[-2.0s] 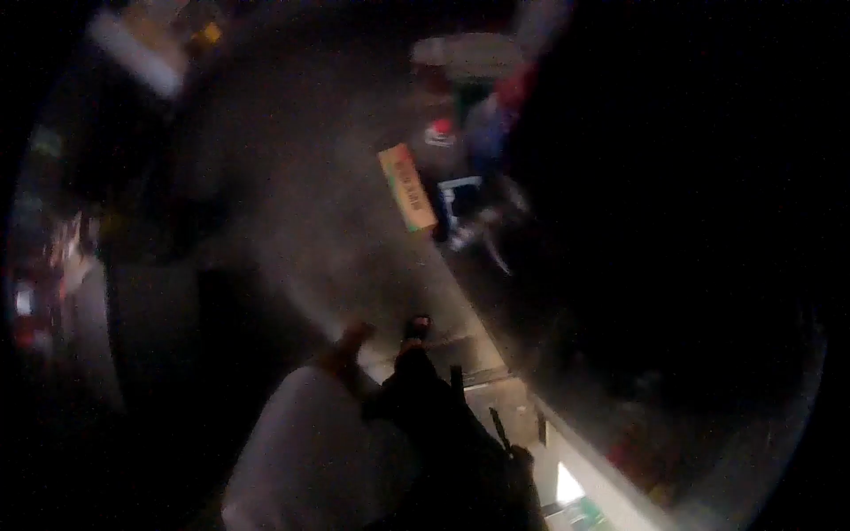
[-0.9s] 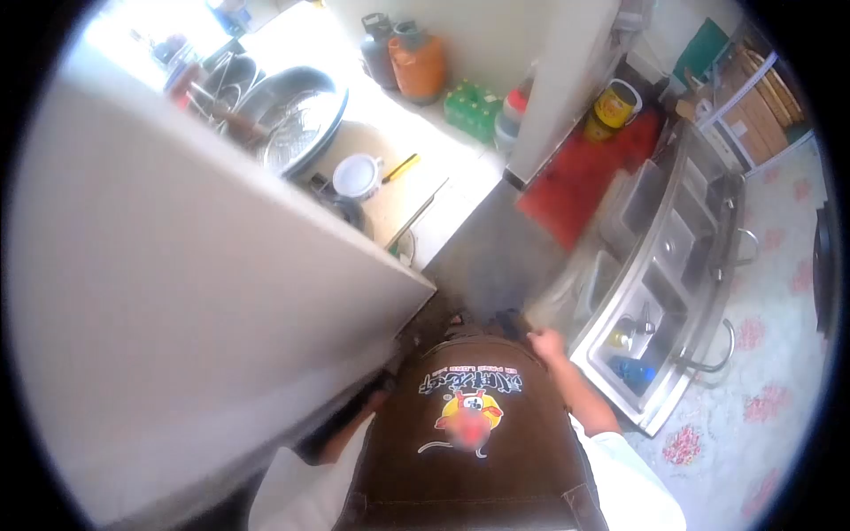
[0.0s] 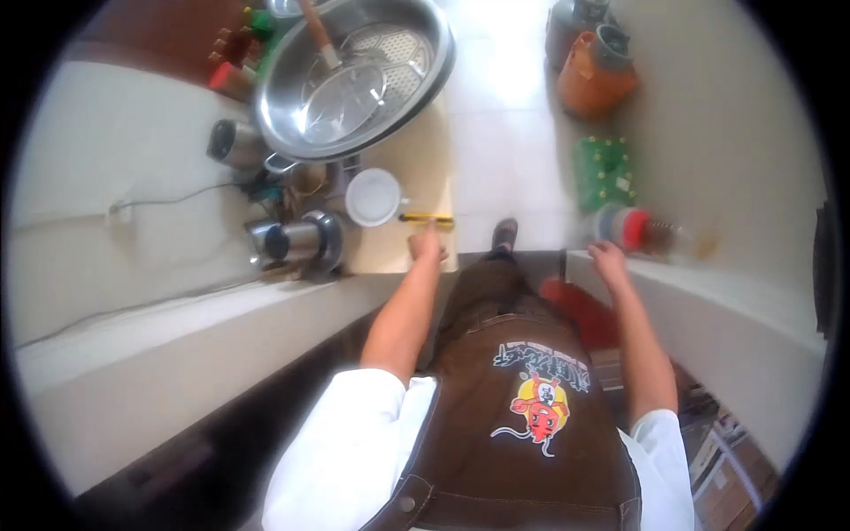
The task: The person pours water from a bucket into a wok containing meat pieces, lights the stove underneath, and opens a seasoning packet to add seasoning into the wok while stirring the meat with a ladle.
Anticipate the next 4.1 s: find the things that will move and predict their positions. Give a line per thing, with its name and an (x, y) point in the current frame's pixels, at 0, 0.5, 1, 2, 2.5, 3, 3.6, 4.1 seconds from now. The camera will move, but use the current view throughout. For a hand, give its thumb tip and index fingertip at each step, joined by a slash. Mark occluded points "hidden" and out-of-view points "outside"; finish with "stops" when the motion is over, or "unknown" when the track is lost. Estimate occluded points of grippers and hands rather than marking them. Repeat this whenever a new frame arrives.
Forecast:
yellow utility knife: (426, 219) (441, 244) (504, 89) (480, 7) (485, 1) outside (483, 5) outside
left hand: (429, 226)/(433, 239) (452, 245)/(438, 259) (502, 90)/(508, 103) (492, 12)/(498, 21) outside (502, 7)/(507, 15) (504, 22)/(481, 18) outside
right hand: (591, 247)/(592, 243) (634, 207)/(632, 210) (591, 25)/(593, 30) outside outside outside outside outside

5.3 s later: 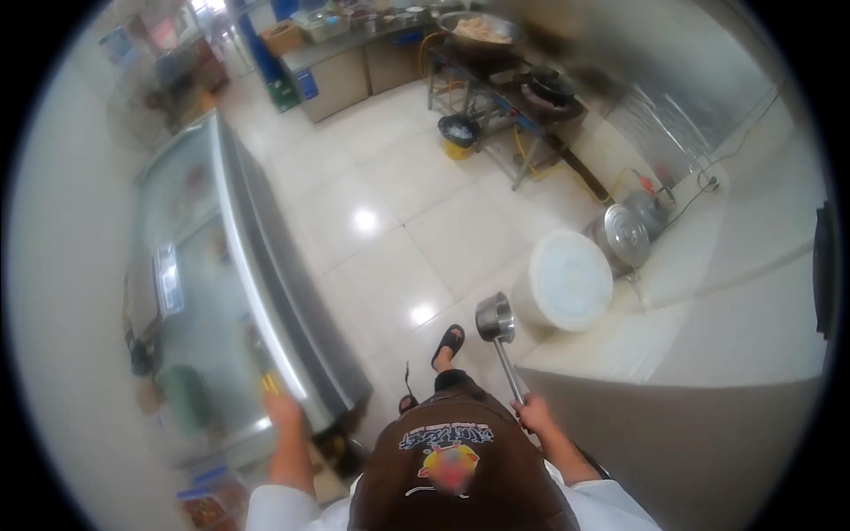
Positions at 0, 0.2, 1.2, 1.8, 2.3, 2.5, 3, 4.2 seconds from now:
yellow utility knife: (271, 385) (268, 368) hidden hidden (292, 385) stops
long-handled steel ladle: (498, 337) (500, 293) (510, 334) (481, 330) (517, 280) (519, 281) (528, 287) (461, 390)
round white plastic lid: (571, 279) (571, 279) (571, 279) (588, 270) (615, 247) (627, 232) (642, 219) (637, 218)
left hand: (282, 397)/(269, 394) (278, 382)/(270, 380) (487, 183)/(482, 185) (547, 247)/(544, 249) (577, 229)/(575, 232) (583, 209)/(584, 213) (601, 213)/(599, 217) (561, 188)/(558, 189)
right hand: (513, 401)/(520, 407) (517, 338)/(526, 348) (467, 328)/(463, 335) (443, 294)/(439, 295) (487, 243)/(483, 242) (489, 240)/(486, 239) (498, 236)/(495, 234) (469, 293)/(466, 288)

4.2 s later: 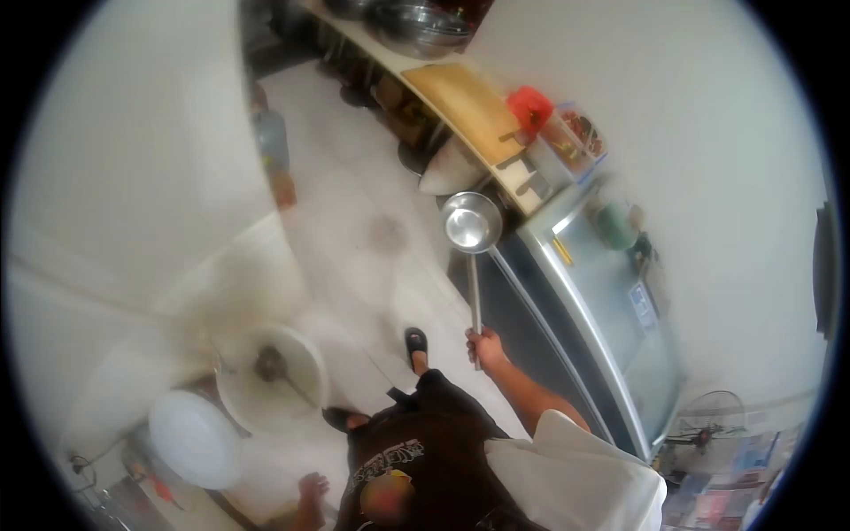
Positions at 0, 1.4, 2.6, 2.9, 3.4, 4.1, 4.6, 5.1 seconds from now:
long-handled steel ladle: (473, 247) (429, 7) hidden hidden hidden hidden hidden hidden
left hand: (316, 472)/(319, 473) (358, 278)/(361, 285) (513, 311)/(511, 311) (520, 343)/(517, 343) (529, 367)/(528, 364) (483, 467)/(485, 462) (498, 474)/(501, 470) (524, 454)/(526, 450)
right hand: (469, 332)/(470, 337) (429, 29)/(433, 30) (410, 158)/(408, 159) (409, 280)/(404, 281) (307, 365)/(307, 364) (239, 368)/(245, 361) (240, 381)/(226, 379) (311, 386)/(315, 385)

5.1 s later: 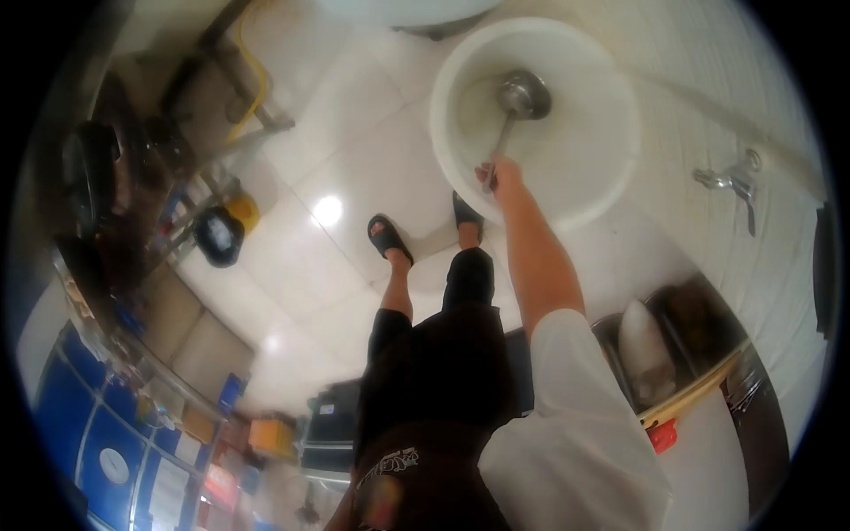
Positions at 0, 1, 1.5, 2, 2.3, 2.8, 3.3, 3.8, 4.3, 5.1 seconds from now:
long-handled steel ladle: (514, 114) (499, 107) (510, 106) (521, 105) (527, 106) (533, 103) (537, 128) (489, 146) (540, 147) (341, 92)
left hand: (368, 454)/(370, 452) (384, 460)/(385, 457) (378, 450)/(378, 446) (369, 443)/(366, 436) (347, 420)/(353, 419) (430, 323)/(428, 312) (555, 268)/(545, 270) (474, 332)/(456, 293) (474, 374)/(475, 326) (256, 400)/(280, 375)
right hand: (494, 156)/(493, 161) (493, 153)/(496, 166) (505, 164)/(511, 181) (512, 174)/(515, 186) (511, 174)/(514, 180) (520, 219)/(540, 207) (551, 309)/(535, 308) (785, 270)/(793, 253) (761, 319)/(777, 293) (353, 415)/(361, 394)

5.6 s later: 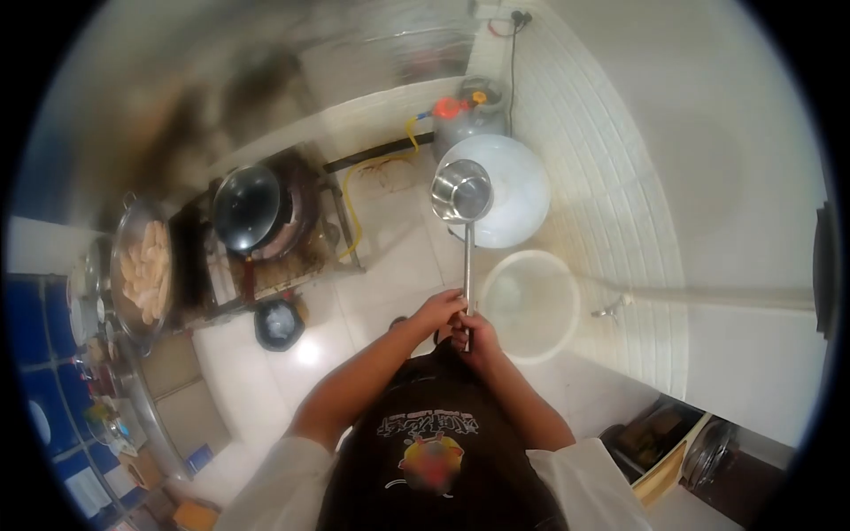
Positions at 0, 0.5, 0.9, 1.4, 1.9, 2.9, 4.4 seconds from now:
long-handled steel ladle: (466, 216) (502, 111) (491, 99) (491, 103) stops
left hand: (462, 301)/(464, 298) (326, 378)/(328, 383) (376, 384)/(377, 382) (379, 362)/(378, 363) (383, 378)/(379, 378) (348, 387)/(348, 387) (475, 307)/(469, 303)
right hand: (464, 309)/(460, 311) (512, 163)/(503, 169) (510, 132)/(498, 138) (516, 143)/(508, 148) (536, 178)/(520, 183) (610, 308)/(615, 318) (560, 334)/(562, 334)

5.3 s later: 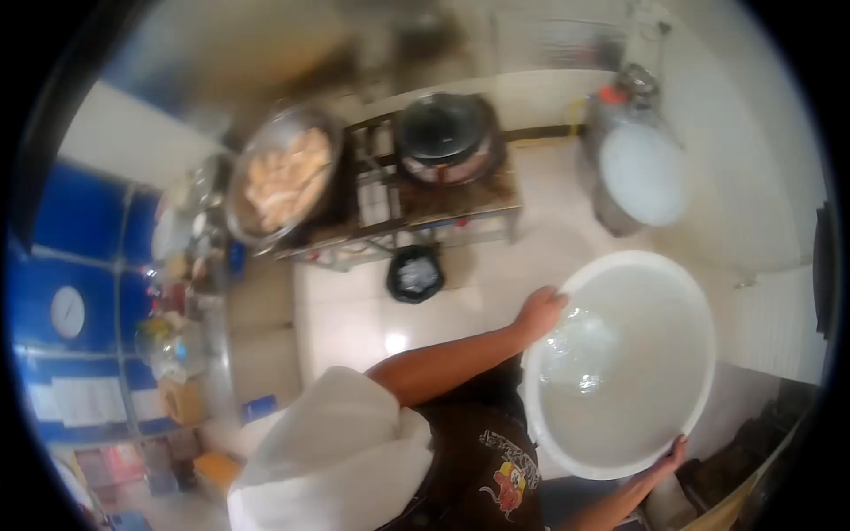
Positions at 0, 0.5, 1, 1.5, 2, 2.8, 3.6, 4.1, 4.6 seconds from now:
white plastic bucket: (619, 365) (452, 369) (264, 275) (237, 224) (226, 197) (219, 186) (217, 176) (218, 172) (221, 167)
left hand: (564, 297)/(556, 306) (371, 276)/(384, 274) (247, 235)/(263, 238) (242, 221)/(255, 223) (245, 210)/(257, 210) (248, 212)/(257, 210) (248, 205)/(256, 203) (252, 204)/(259, 201) (259, 204)/(265, 200)
right hand: (682, 437)/(679, 426) (604, 478)/(605, 459) (327, 336)/(358, 325) (225, 173)/(250, 170) (209, 135)/(227, 134) (196, 122)/(209, 121) (193, 111)/(204, 110) (192, 106)/(202, 105) (193, 101)/(202, 100)

